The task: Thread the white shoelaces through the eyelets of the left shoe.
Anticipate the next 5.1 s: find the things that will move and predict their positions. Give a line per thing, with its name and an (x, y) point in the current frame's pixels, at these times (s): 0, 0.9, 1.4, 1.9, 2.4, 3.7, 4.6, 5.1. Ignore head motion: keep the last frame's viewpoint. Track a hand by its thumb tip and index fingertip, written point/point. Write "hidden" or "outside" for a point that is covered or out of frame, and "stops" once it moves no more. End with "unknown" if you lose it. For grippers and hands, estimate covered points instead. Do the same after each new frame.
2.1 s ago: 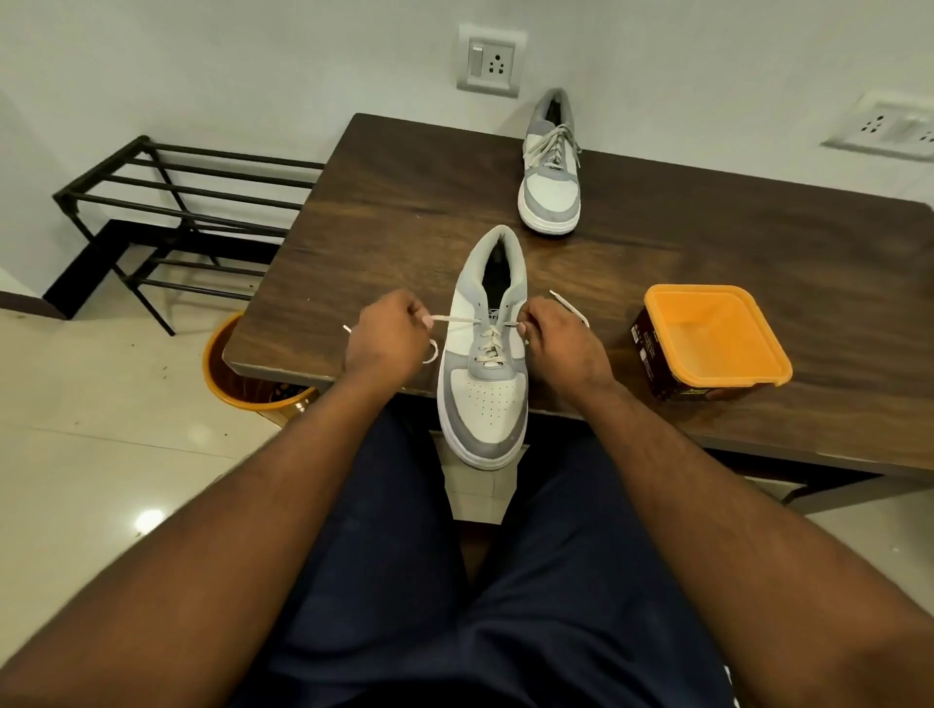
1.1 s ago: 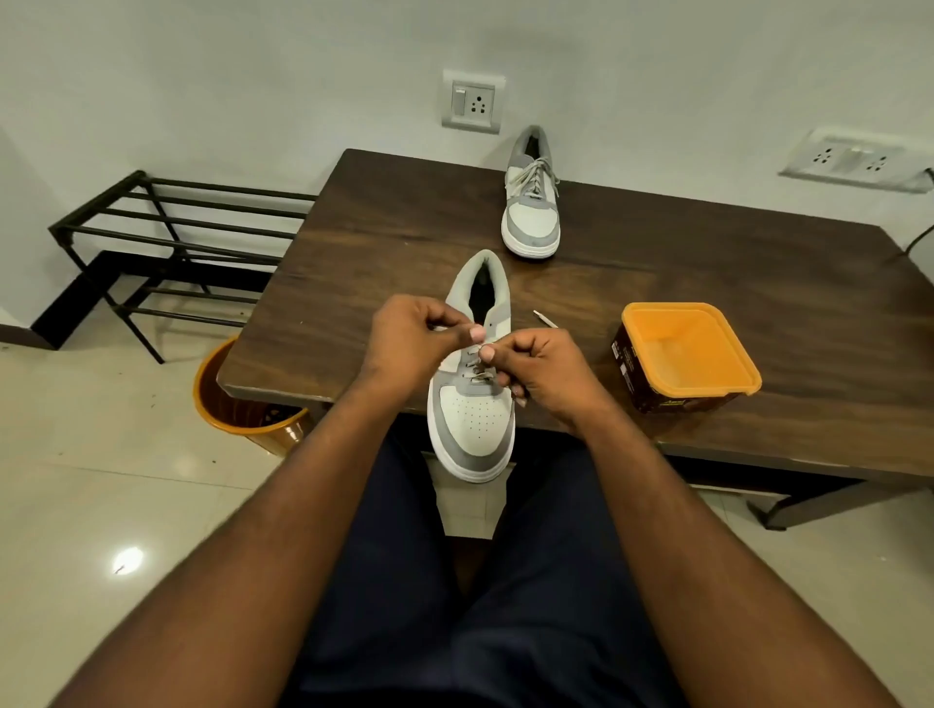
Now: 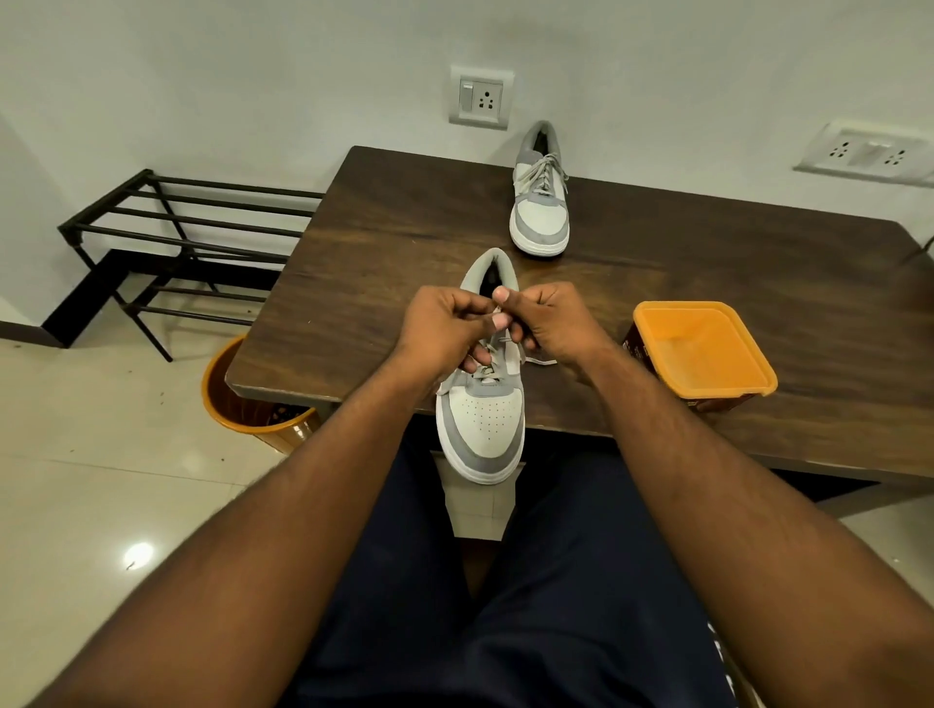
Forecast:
white shoelace: (490, 343) (492, 342) (499, 343) (495, 342) (503, 332) (491, 355) (464, 374) (485, 348)
left hand: (501, 318)/(499, 317) (494, 318)/(496, 323) (495, 325)/(502, 330) (503, 334)/(496, 317) (499, 339)/(486, 321) (487, 383)/(466, 354) (444, 357)/(443, 332) (457, 382)/(461, 387)
right hand: (494, 289)/(506, 327) (502, 324)/(500, 328) (511, 332)/(504, 334) (509, 328)/(507, 332) (626, 192)/(621, 191) (503, 365)/(509, 354) (473, 375)/(460, 359) (527, 320)/(521, 327)

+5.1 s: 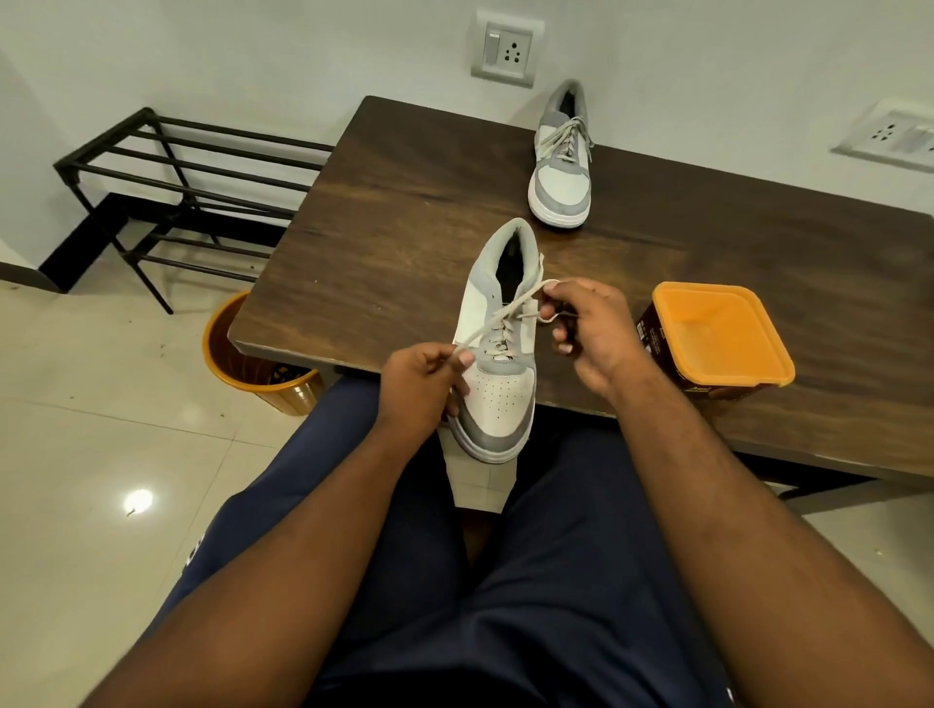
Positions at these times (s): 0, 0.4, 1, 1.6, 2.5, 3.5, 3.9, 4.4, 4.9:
white and grey sneaker: (498, 347) (498, 347) (498, 347) (492, 331) (490, 338) (496, 342) (496, 342) (501, 330) (502, 324)
white shoelace: (499, 320) (503, 332) (508, 319) (503, 335) (500, 335) (500, 311) (503, 302) stops
left hand: (467, 353)/(471, 358) (471, 359)/(488, 355) (458, 309)/(464, 289) (484, 308)/(486, 294) (481, 307)/(480, 293) (420, 303)/(434, 259) (389, 281)/(391, 276) (478, 282)/(482, 285) (473, 280)/(473, 281)
right hand: (545, 292)/(538, 299) (506, 303)/(499, 309) (524, 273)/(509, 267) (508, 283)/(502, 285) (495, 293)/(484, 301) (536, 315)/(528, 289) (556, 299)/(561, 285) (511, 278)/(516, 284) (528, 276)/(516, 273)

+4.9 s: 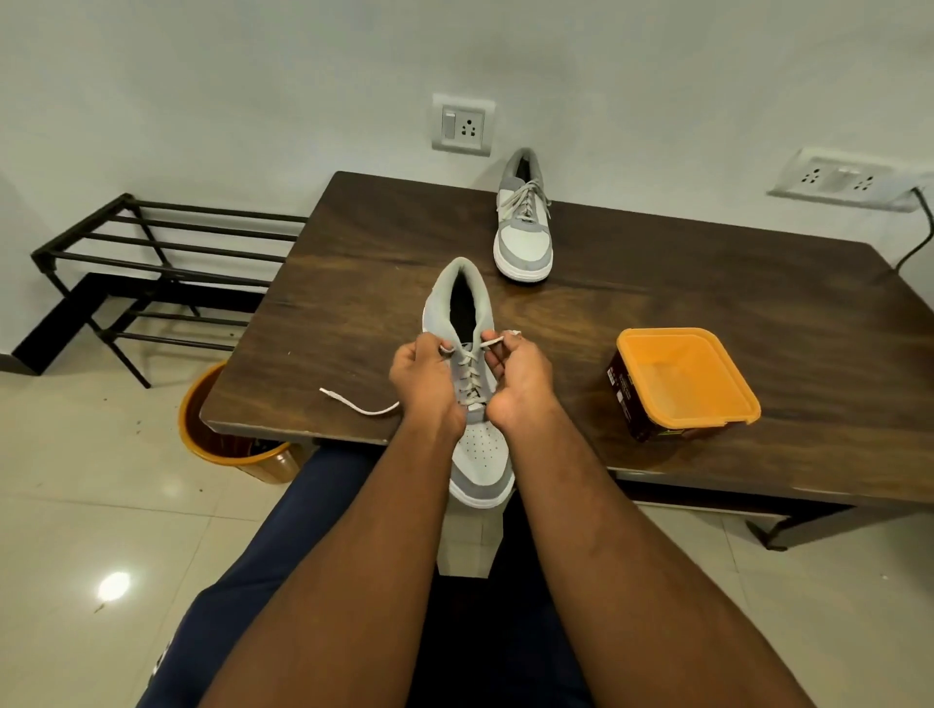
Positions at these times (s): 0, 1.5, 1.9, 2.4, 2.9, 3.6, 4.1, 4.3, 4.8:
white and grey sneaker: (471, 385) (474, 412) stops
white shoelace: (471, 359) (480, 279) (501, 318) (498, 272) (494, 283) (473, 342) (479, 352) (479, 355) (476, 362)
left hand: (441, 345)/(440, 347) (494, 38)/outside (469, 293)/(500, 291) (503, 235)/(505, 198) (487, 256)/(483, 263) (463, 348)/(446, 332) (391, 355)/(382, 360) (439, 358)/(426, 322) (451, 360)/(444, 362)
right hand: (495, 335)/(484, 333) (507, 207)/(454, 190) (551, 169)/(532, 171) (503, 194)/(505, 225) (543, 186)/(529, 191) (504, 337)/(470, 308) (521, 342)/(520, 348) (495, 348)/(495, 342) (488, 362)/(491, 356)

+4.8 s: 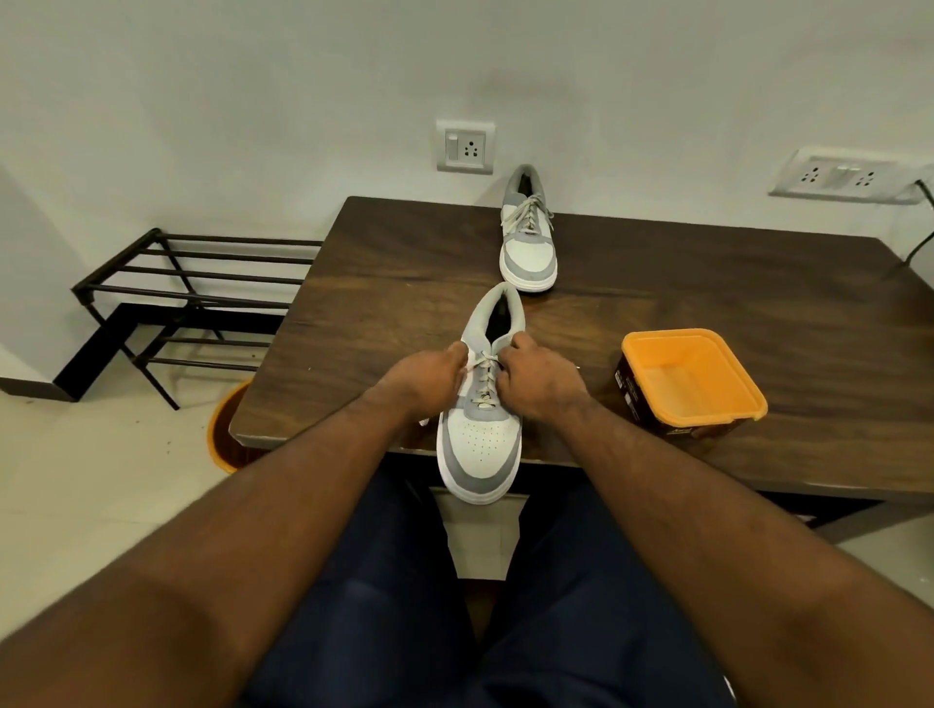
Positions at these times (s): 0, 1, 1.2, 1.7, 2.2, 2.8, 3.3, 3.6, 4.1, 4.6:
white and grey sneaker: (483, 399) (483, 399) (483, 399) (483, 399) (483, 399) (483, 399) (483, 399) (483, 399) (465, 350) (457, 230)
white shoelace: (486, 369) (476, 360) (476, 361) (481, 369) (477, 370) (486, 375) (488, 376) (488, 370) (468, 205) (468, 205)
left hand: (462, 368)/(455, 371) (456, 334)/(457, 316) (456, 334)/(447, 314) (481, 337)/(485, 337) (464, 354)/(468, 334) (470, 381)/(458, 405) (434, 406)/(426, 429) (445, 400)/(432, 393) (442, 364)/(436, 336) (414, 253)/(409, 233)
right hand: (497, 369)/(500, 364) (478, 335)/(467, 320) (481, 335)/(494, 308) (482, 350)/(494, 351) (487, 363)/(496, 358) (504, 359)/(528, 348) (538, 353)/(556, 352) (527, 359)/(534, 367) (462, 379)/(484, 341) (452, 236)/(482, 222)

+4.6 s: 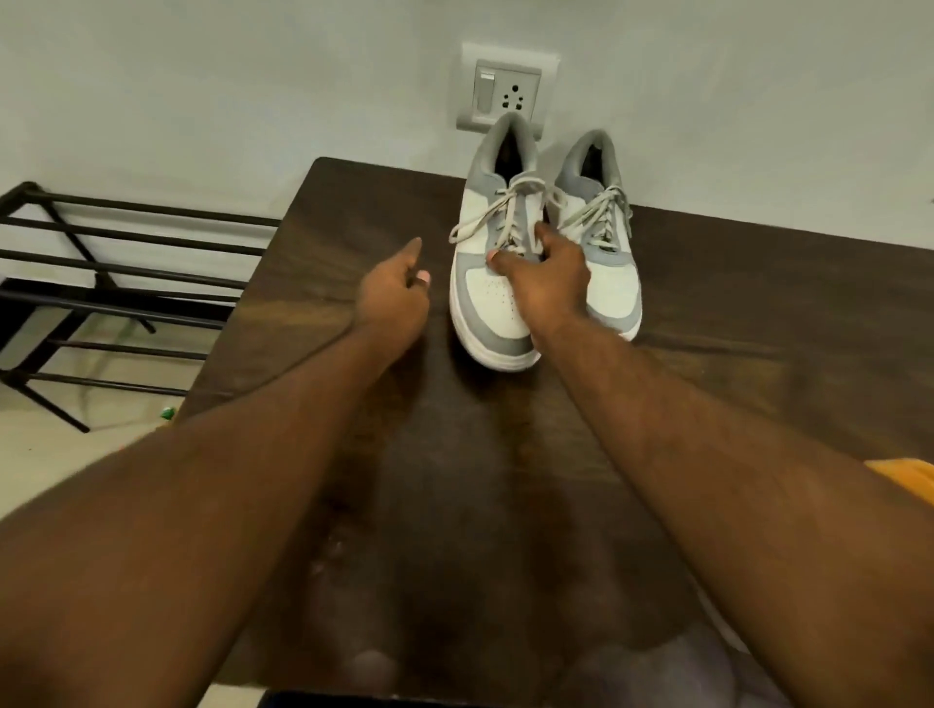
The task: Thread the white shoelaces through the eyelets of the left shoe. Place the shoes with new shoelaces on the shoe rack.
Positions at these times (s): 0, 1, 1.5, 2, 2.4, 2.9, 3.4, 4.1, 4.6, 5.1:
white and grey sneaker: (499, 245) (493, 212) (493, 212) (493, 212) (493, 212) (497, 227) (509, 228) (497, 433) (481, 434) (474, 400)
white and grey sneaker: (600, 236) (600, 236) (600, 236) (600, 236) (600, 236) (586, 238) (598, 235) (616, 457) (592, 510) (549, 523)
orange and brown plastic tub: (905, 479) (905, 479) (864, 390) (785, 231) (777, 228) stops
left hand: (419, 272)/(412, 235) (569, 429)/(542, 401) (732, 442)/(730, 362) (708, 287)/(699, 227) (703, 280)/(691, 249) (539, 277)/(489, 215) (553, 292)/(483, 211) (564, 609)/(503, 505) outside/(456, 504) (531, 643)/(417, 428)
right hand: (487, 250)/(533, 225) (760, 439)/(807, 451) (893, 436)/(865, 411) (816, 259)/(794, 252) (780, 270)/(770, 226) (576, 287)/(617, 240) (590, 276)/(654, 218) (604, 632)/(654, 537) (626, 679)/(621, 622) (677, 590)/(693, 492)

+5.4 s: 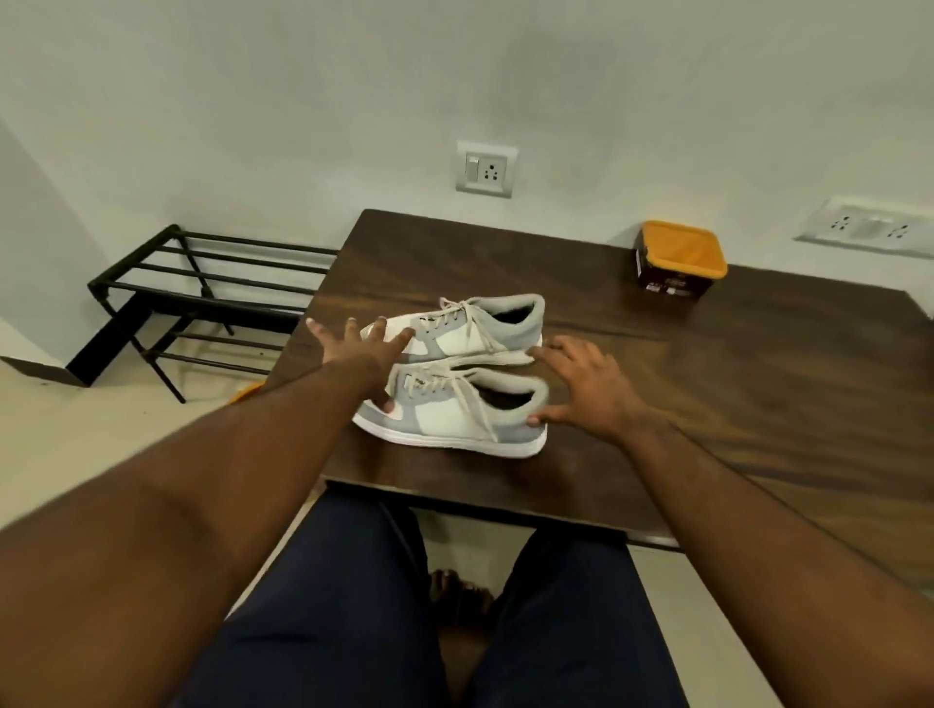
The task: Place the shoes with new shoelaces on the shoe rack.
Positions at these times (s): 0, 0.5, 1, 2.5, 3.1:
white and grey sneaker: (460, 331) (459, 340) (487, 360) (169, 241) (252, 251)
white and grey sneaker: (455, 410) (414, 387) (420, 348) (125, 233) (208, 255)
left hand: (399, 404)/(410, 320) (514, 428)/(490, 415) (457, 386)/(451, 388) (81, 235)/(91, 246) (170, 258)/(189, 255)
right hand: (529, 417)/(530, 346) (525, 376)/(515, 362) (502, 416)/(493, 401) (111, 234)/(131, 241) (221, 272)/(224, 272)

